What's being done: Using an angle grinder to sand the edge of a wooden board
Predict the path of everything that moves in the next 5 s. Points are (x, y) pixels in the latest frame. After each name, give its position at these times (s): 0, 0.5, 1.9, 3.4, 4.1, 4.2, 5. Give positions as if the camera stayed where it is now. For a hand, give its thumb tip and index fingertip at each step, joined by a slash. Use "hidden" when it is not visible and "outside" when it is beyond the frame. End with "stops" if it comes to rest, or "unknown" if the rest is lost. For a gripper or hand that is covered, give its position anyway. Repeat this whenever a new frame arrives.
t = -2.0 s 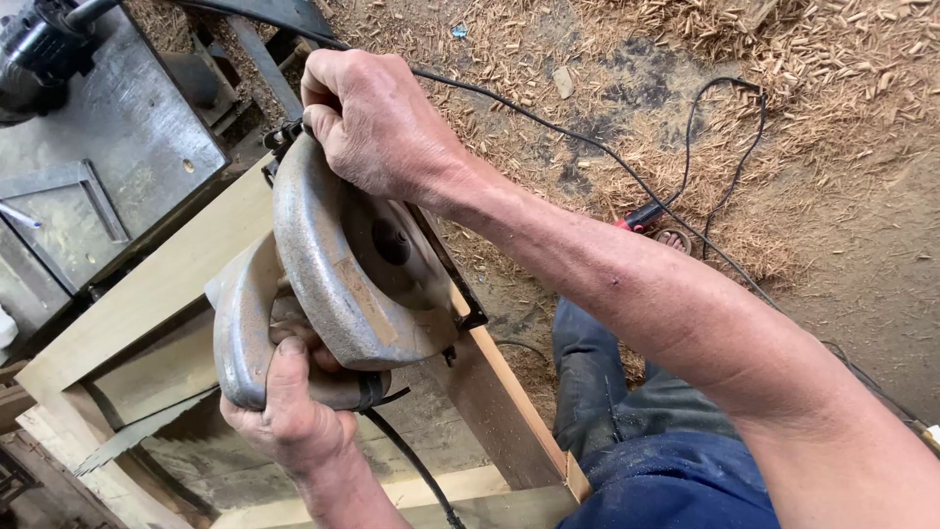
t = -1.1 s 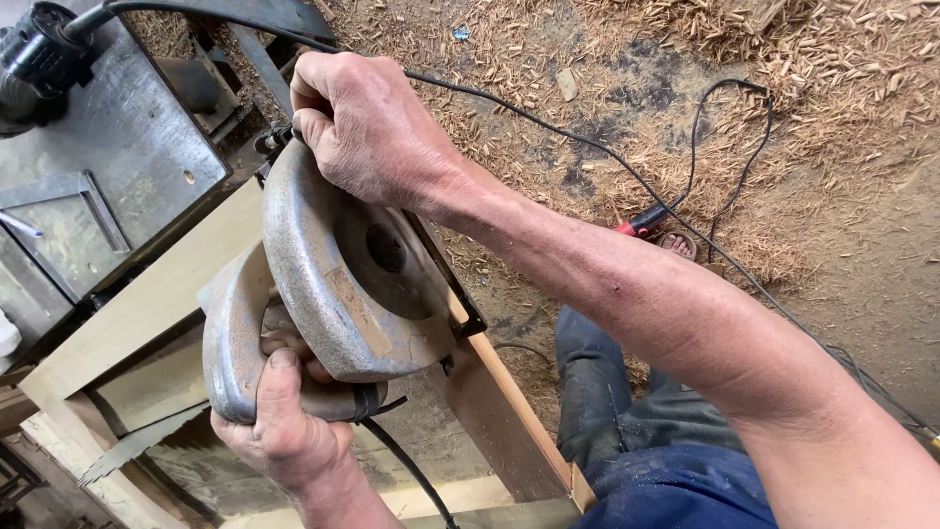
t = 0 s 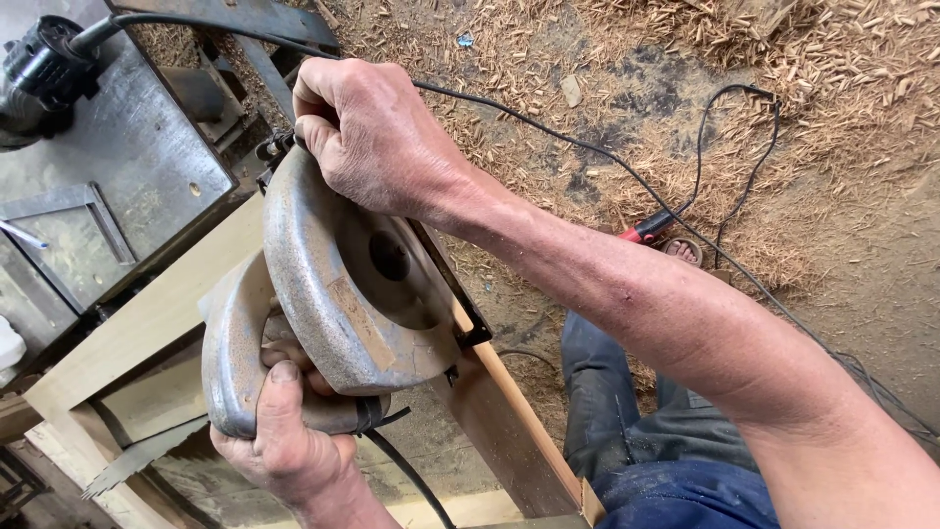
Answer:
silver circular saw: (332, 288) (329, 286) (317, 275) (297, 254) (299, 212) (308, 241) outside
left hand: (288, 370)/(278, 346) (287, 366)/(258, 339) (269, 352)/(230, 324) (246, 311)/(204, 317) (247, 263)/(226, 274) (278, 308)/(260, 332) outside
right hand: (323, 125)/(318, 136) (317, 120)/(314, 127) (307, 103)/(305, 110) (282, 71)/(283, 75) (209, 44)/(207, 40) (249, 81)/(230, 70) outside

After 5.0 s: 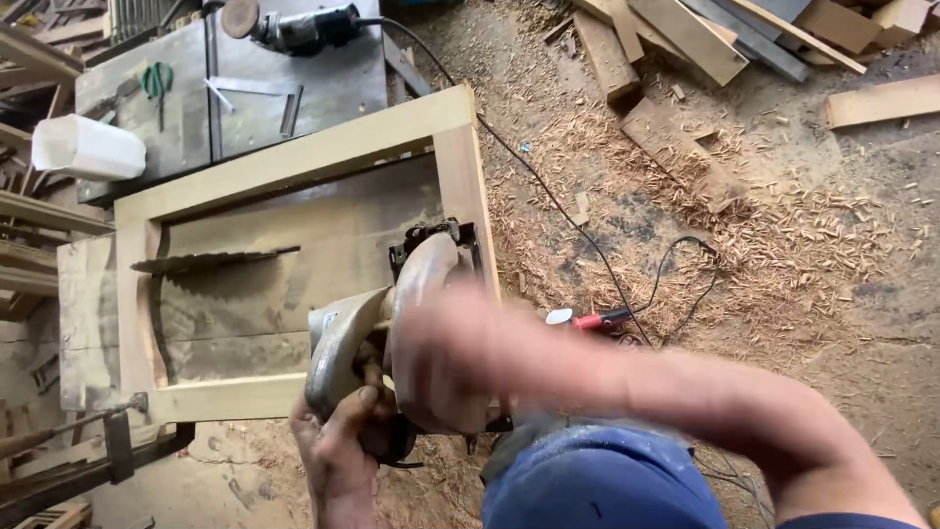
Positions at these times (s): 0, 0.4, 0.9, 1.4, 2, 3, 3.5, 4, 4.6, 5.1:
silver circular saw: (399, 338) (342, 373) (288, 312) (276, 303) (288, 314) stops
grey and black angle grinder with sanding disc: (294, 28) (294, 28) (294, 28) (294, 28) (294, 28) (294, 28) (294, 28) (310, 50) outside (788, 118)
left hand: (372, 391)/(366, 356) (278, 406)/(280, 381) (241, 334)/(245, 325) (226, 326)/(218, 317) (406, 329)/(401, 319) (491, 293)/(469, 278) (351, 65)/(367, 75) (343, 30)/(331, 64) (639, 70)/(642, 71) (710, 213)/(664, 177)
right hand: (407, 324)/(419, 357) (642, 312)/(639, 291) (697, 487)/(689, 488) (649, 429)/(649, 421) (688, 426)/(692, 418) (747, 369)/(739, 369) unknown

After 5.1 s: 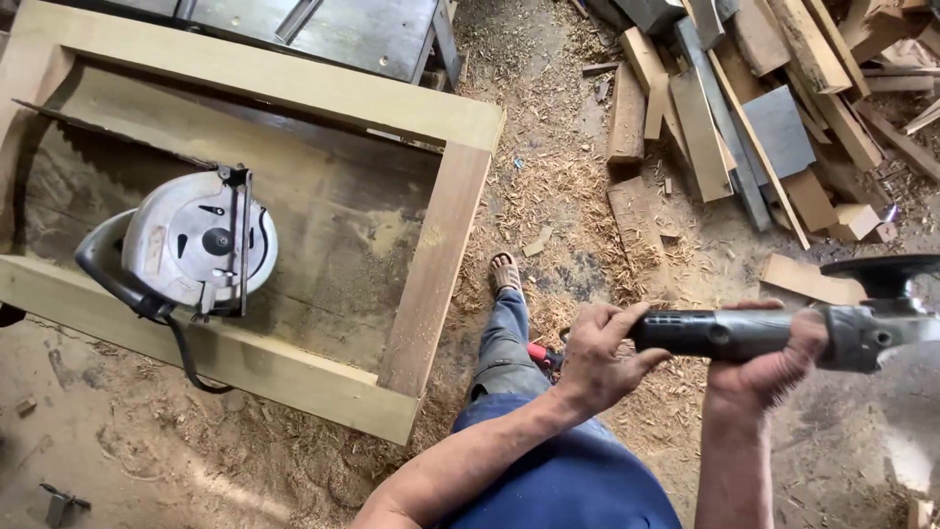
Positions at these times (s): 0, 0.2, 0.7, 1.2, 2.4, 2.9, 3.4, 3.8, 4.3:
grey and black angle grinder with sanding disc: (778, 332) (731, 279) (549, 188) (536, 207) (591, 93) (575, 131) (531, 210) (525, 216) (517, 182)
left hand: (666, 356)/(644, 302) (634, 323)/(613, 289) (436, 87)/(418, 98) (435, 79)/(413, 91) (428, 84)/(414, 87) (427, 86)/(414, 86) (421, 94)/(413, 96) stops
right hand: (792, 315)/(805, 304) (741, 265)/(752, 249) (543, 177)/(545, 181) (542, 205)/(530, 215) (571, 124)/(577, 133) (567, 146)/(564, 149) (529, 216)/(523, 219) (528, 224)/(519, 231) (520, 190)/(511, 201)

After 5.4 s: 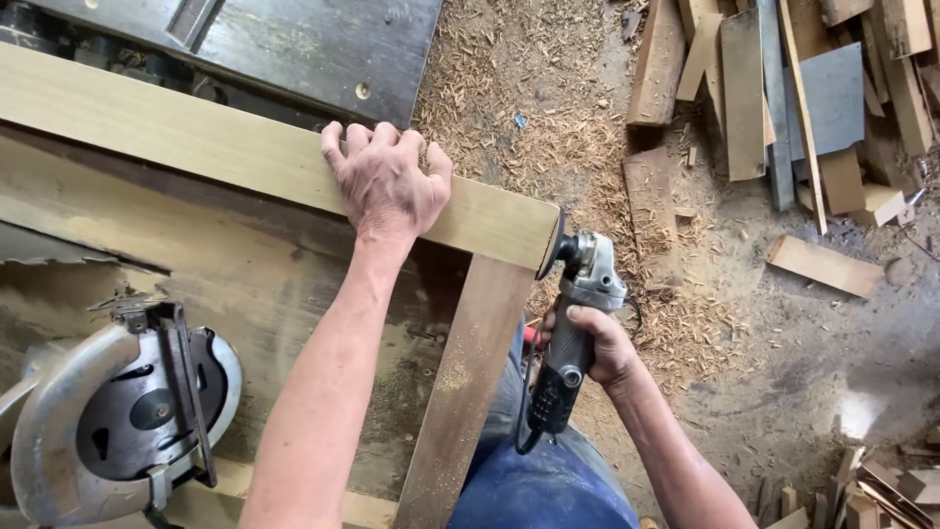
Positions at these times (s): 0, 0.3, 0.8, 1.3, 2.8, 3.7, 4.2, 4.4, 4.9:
grey and black angle grinder with sanding disc: (573, 326) (571, 343) (556, 352) (567, 339) (567, 350) (568, 343) (570, 336) stops
right hand: (569, 315)/(555, 307) (566, 330)/(554, 324) (550, 331)/(539, 327) (564, 321)/(540, 327) (554, 339)/(547, 335) (561, 332)/(544, 335) (569, 323)/(554, 316) (567, 328)/(552, 322) (571, 320)/(555, 313)

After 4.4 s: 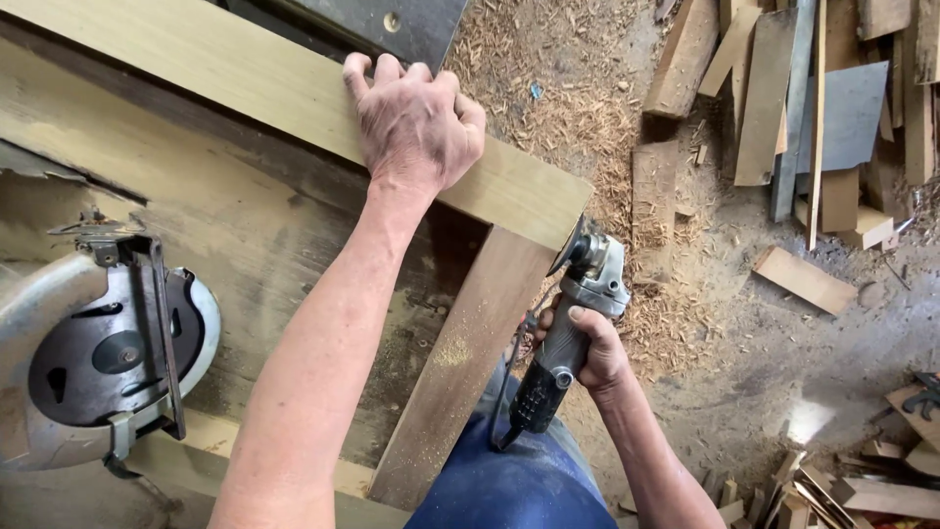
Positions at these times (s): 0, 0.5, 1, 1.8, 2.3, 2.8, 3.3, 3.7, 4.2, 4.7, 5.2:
grey and black angle grinder with sanding disc: (570, 326) (574, 321) (592, 302) (570, 327) (592, 302) (582, 317) (574, 327) (573, 325) (590, 303) (574, 330) (584, 301)
right hand: (572, 314)/(555, 306) (577, 306)/(559, 297) (597, 290)/(579, 279) (572, 311)/(556, 306) (596, 288)/(577, 277) (584, 305)/(568, 296) (576, 313)/(560, 305) (573, 311)/(558, 305) (591, 288)/(573, 283) (573, 316)/(556, 311) (585, 285)/(567, 280)

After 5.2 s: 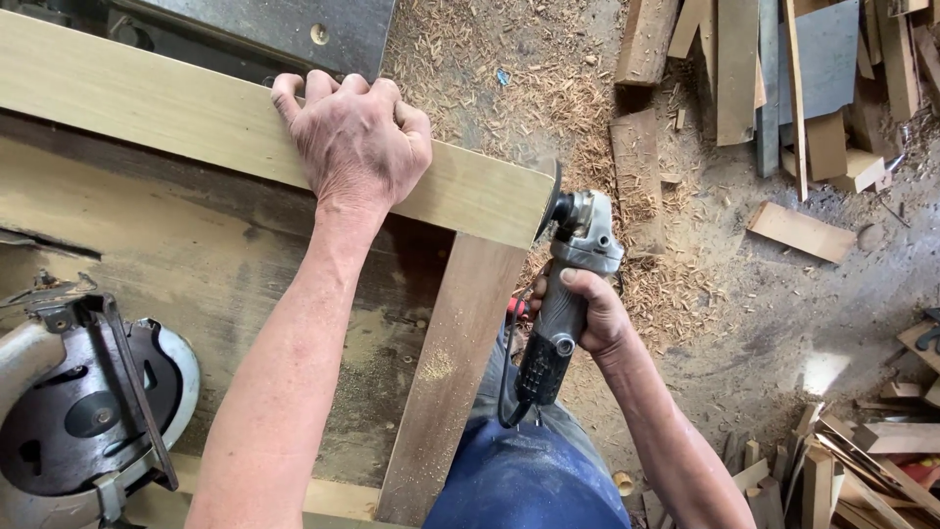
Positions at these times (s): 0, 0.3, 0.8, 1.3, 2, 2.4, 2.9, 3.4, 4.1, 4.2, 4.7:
grey and black angle grinder with sanding disc: (566, 294) (567, 303) (570, 301) (574, 308) (552, 328) (553, 309) (582, 274) (545, 320) (558, 314) (554, 325) (560, 313)
right hand: (564, 278)/(547, 274) (565, 291)/(551, 281) (572, 288)/(552, 281) (571, 297)/(552, 284) (549, 313)/(528, 310) (548, 293)/(533, 288) (581, 256)/(559, 248) (539, 304)/(526, 305) (555, 300)/(531, 305) (547, 311)/(534, 303) (555, 302)/(533, 299)

